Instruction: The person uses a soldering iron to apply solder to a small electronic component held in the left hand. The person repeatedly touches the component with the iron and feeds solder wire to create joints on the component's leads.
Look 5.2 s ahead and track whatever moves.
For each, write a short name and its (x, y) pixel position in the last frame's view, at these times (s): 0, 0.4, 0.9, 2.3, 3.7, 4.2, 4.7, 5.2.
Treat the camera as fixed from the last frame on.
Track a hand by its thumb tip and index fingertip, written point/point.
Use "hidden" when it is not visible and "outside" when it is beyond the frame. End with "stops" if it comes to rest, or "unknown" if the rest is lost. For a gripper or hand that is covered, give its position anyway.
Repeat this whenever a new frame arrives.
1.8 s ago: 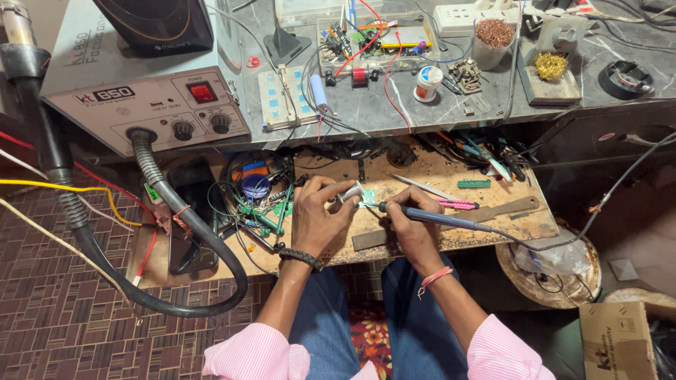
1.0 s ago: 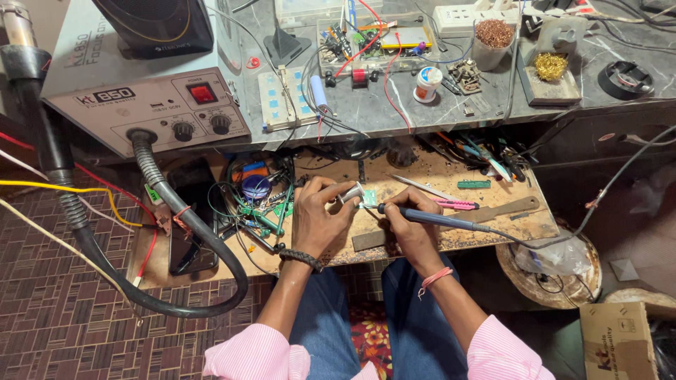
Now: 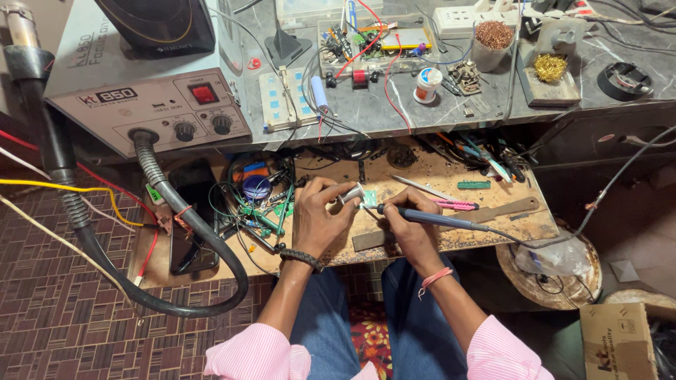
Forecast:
small solder wire spool: (352, 194) (352, 195) (352, 194) (333, 182) (330, 181) (336, 183) (340, 182) (350, 184)
left hand: (357, 202)/(351, 187) (358, 203)/(351, 187) (357, 202)/(351, 186) (339, 185)/(330, 173) (336, 187)/(329, 172) (343, 188)/(335, 174) (344, 191)/(338, 178) (353, 194)/(347, 177)
right hand: (387, 205)/(387, 209) (386, 203)/(386, 209) (390, 201)/(391, 207) (392, 187)/(385, 181) (389, 189)/(393, 174) (396, 188)/(398, 174) (389, 190)/(397, 172) (409, 183)/(405, 168)

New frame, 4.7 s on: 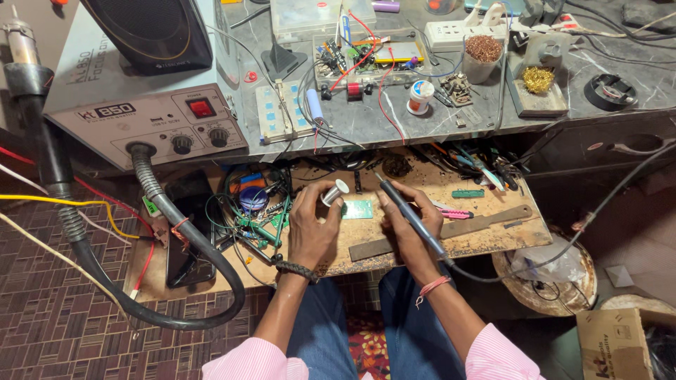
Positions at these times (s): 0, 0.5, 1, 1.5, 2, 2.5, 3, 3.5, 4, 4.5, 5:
right hand: (383, 199)/(391, 182) (403, 192)/(398, 178) (388, 203)/(389, 193) (380, 201)/(382, 196) (383, 201)/(385, 189) (379, 205)/(382, 194) (377, 206)/(381, 192) (383, 202)/(384, 192) (386, 212)/(390, 213) (382, 214)/(386, 213) (377, 213)/(382, 212)

